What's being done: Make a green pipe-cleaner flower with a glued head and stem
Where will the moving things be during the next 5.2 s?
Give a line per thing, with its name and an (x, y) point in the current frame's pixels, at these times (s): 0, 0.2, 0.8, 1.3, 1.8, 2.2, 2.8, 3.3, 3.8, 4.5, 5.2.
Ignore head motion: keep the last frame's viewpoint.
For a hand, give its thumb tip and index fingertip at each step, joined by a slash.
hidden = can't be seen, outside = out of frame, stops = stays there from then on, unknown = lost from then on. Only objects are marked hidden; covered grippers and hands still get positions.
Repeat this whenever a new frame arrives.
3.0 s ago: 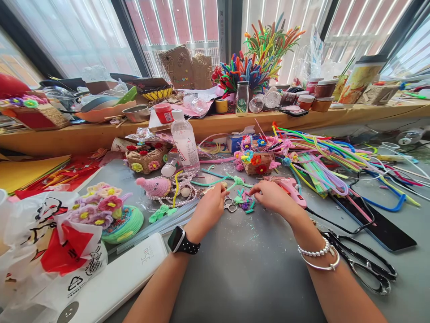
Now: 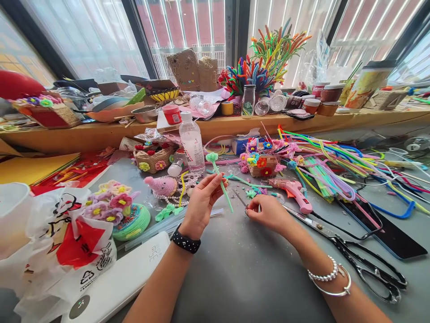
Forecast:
green pipe-cleaner flower with stem: (220, 178) (220, 178) (227, 175) (218, 168) (219, 170) (219, 170) (215, 170) stops
small silver scissors: (245, 204) (244, 198) (246, 196) (239, 207) (235, 218) (234, 218) (235, 216) stops
left hand: (221, 178)/(221, 176) (222, 178)/(222, 177) (234, 185)/(234, 182) (224, 181)/(224, 177) (224, 180)/(225, 177) (224, 180)/(225, 177) (221, 178)/(221, 177) (222, 179)/(220, 177) (221, 178)/(219, 175) (223, 180)/(223, 177) (223, 180)/(222, 178)
right hand: (249, 212)/(249, 216) (240, 205)/(247, 212) (237, 208)/(246, 216) (239, 218)/(234, 228) (229, 233)/(235, 235) (224, 235)/(234, 236) (227, 228)/(247, 234) (228, 227)/(244, 236) (228, 226)/(247, 232) (231, 227)/(241, 234) (228, 223)/(248, 231)

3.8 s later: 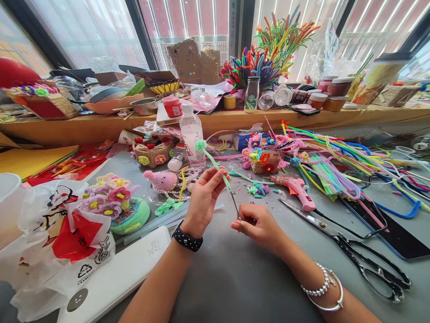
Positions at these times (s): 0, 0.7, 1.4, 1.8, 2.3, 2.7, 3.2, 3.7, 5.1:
green pipe-cleaner flower with stem: (215, 163) (218, 165) (216, 163) (214, 165) (222, 166) (216, 163) (214, 164) (223, 166) (225, 165)
left hand: (223, 173)/(221, 170) (225, 174)/(225, 171) (224, 175)/(224, 173) (224, 174)/(223, 173) (230, 176)/(230, 176) (227, 176)/(225, 175) (223, 174)/(223, 173) (230, 177)/(231, 176) (232, 178)/(232, 178)
right hand: (229, 222)/(249, 228) (233, 223)/(242, 230) (230, 219)/(249, 228) (233, 213)/(249, 226) (232, 224)/(244, 231) (230, 221)/(251, 227) (232, 218)/(249, 228) (234, 225)/(247, 233) (232, 222)/(248, 230)

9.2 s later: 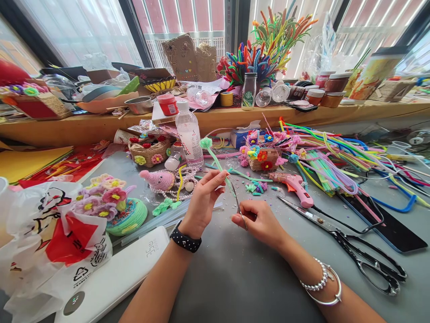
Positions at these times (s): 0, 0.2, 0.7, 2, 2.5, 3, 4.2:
small silver scissors: (239, 205) (237, 209) (238, 207) (242, 195) (254, 184) (255, 187) (235, 212)
left hand: (225, 175)/(224, 176) (226, 176)/(226, 177) (229, 177)/(228, 181) (225, 175)/(226, 174) (231, 178)/(235, 176) (238, 183)/(240, 175) (225, 173)/(228, 168)
right hand: (229, 217)/(249, 225) (228, 221)/(245, 227) (228, 219)/(249, 223) (235, 206)/(249, 221) (241, 198)/(240, 207) (243, 196)/(242, 202) (227, 221)/(238, 230)

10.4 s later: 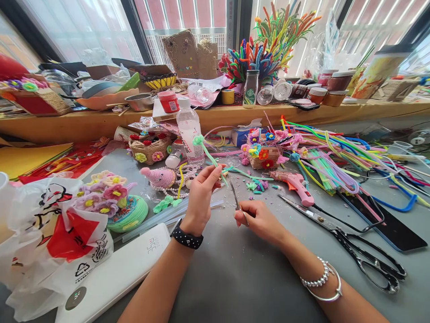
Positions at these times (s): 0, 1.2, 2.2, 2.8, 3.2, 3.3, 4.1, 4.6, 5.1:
green pipe-cleaner flower with stem: (212, 160) (212, 157) (214, 160) (221, 161) (214, 159) (214, 160) (221, 162) stops

